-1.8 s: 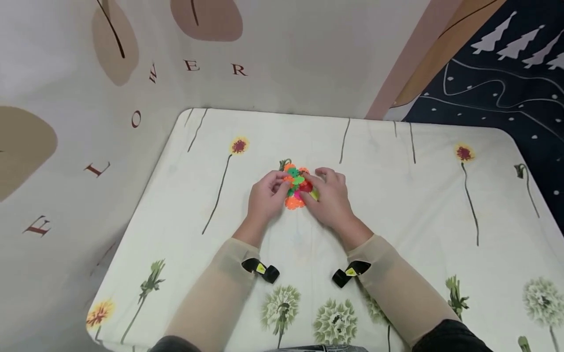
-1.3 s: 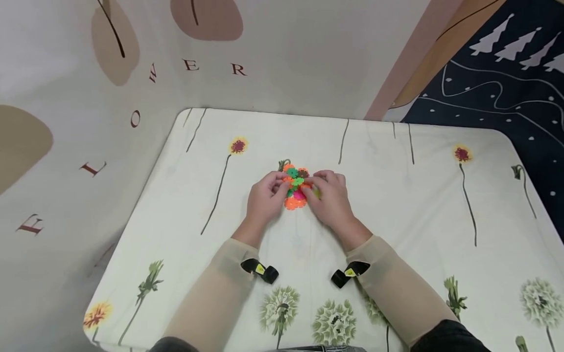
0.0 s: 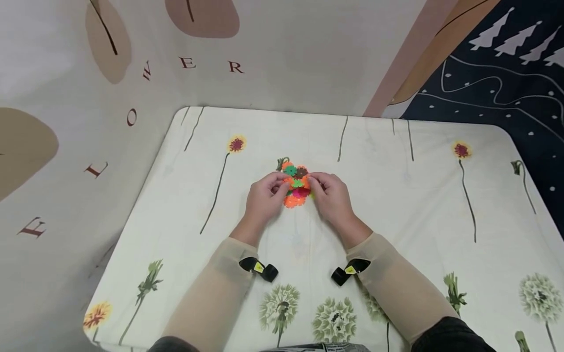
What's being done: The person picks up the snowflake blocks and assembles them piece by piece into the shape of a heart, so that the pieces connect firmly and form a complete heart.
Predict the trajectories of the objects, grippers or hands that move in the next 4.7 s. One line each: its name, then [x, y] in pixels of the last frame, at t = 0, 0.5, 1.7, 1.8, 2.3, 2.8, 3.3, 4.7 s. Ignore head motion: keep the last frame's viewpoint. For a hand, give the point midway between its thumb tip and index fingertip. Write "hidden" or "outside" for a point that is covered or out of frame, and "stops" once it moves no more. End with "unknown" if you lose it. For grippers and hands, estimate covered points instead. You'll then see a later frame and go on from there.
light green snowflake block: [298, 183] [297, 184] [288, 182] [285, 180] [282, 178] [284, 176] [284, 172] [291, 174]
orange snowflake block: [289, 181] [288, 182] [278, 179] [275, 176] [273, 172] [276, 168] [280, 164] [287, 165]
orange snowflake block: [306, 182] [305, 184] [298, 183] [295, 183] [292, 181] [289, 181] [289, 179] [294, 183]
left hand: [282, 182] [281, 183] [281, 179] [278, 177] [276, 173] [273, 174] [276, 175] [281, 181]
right hand: [300, 178] [299, 179] [294, 181] [294, 181] [291, 189] [293, 189] [299, 180] [293, 184]

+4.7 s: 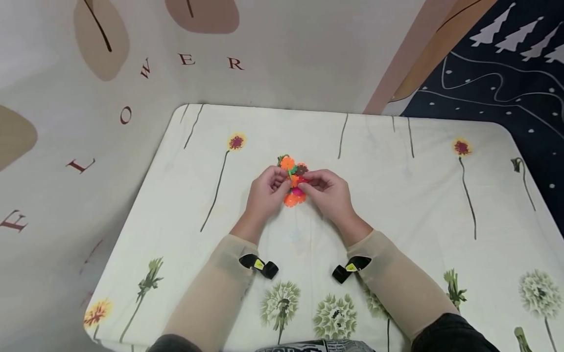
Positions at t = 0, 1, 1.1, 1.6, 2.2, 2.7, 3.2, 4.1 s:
magenta snowflake block: [298, 192] [298, 192] [298, 192] [298, 192] [298, 192] [300, 189] [302, 186] [310, 172]
right hand: [294, 181] [293, 183] [293, 182] [299, 178] [292, 188] [291, 189] [292, 188] [305, 169]

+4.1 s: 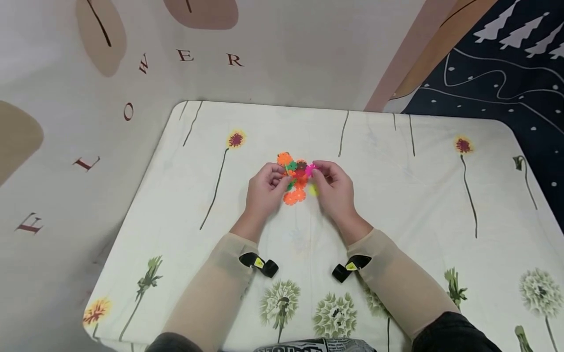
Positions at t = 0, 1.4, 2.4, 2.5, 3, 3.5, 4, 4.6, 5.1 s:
light green snowflake block: [287, 170] [287, 171] [291, 180] [291, 180] [289, 184] [286, 187] [284, 191] stops
orange snowflake block: [284, 159] [284, 160] [280, 176] [277, 179] hidden hidden hidden hidden hidden
orange snowflake block: [293, 176] [294, 177] [298, 179] [298, 180] [295, 201] [293, 196] stops
magenta snowflake block: [310, 170] [308, 170] [307, 170] [305, 173] [296, 178] [294, 176] [287, 172] stops
right hand: [305, 167] [302, 169] [302, 167] [302, 168] [292, 178] [301, 168] [289, 185] [285, 192] [297, 173]

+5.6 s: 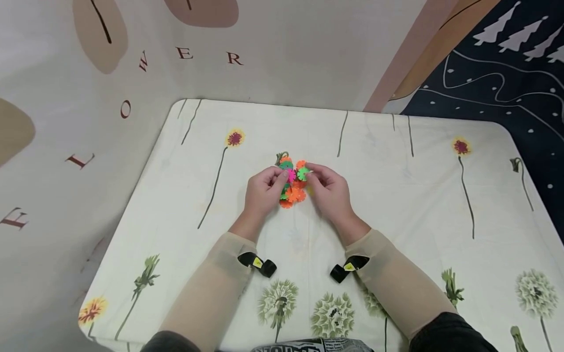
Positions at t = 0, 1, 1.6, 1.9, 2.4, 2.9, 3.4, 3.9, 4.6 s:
right hand: [299, 170] [295, 172] [292, 175] [290, 176] [289, 178] [288, 179] [287, 179] [286, 179] [294, 174]

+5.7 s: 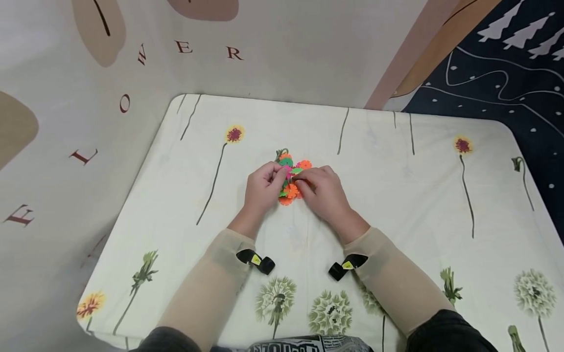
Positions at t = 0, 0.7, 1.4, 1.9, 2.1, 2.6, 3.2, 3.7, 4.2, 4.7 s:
light green snowflake block: [282, 194] [283, 193] [283, 193] [283, 194] [283, 194] [281, 195] [283, 194] [283, 197] [289, 209] [289, 209]
magenta snowflake block: [288, 173] [289, 172] [290, 172] [290, 172] [291, 173] [290, 174] [290, 175] [290, 177] [288, 189] [286, 191]
brown snowflake block: [298, 177] [307, 169] [308, 170] [306, 171] [306, 171] [304, 170] [304, 166] [302, 167] [299, 172] [296, 173]
right hand: [288, 180] [299, 167] [301, 165] [299, 167] [298, 168] [297, 170] [301, 167] [301, 168] [297, 171] [299, 173]

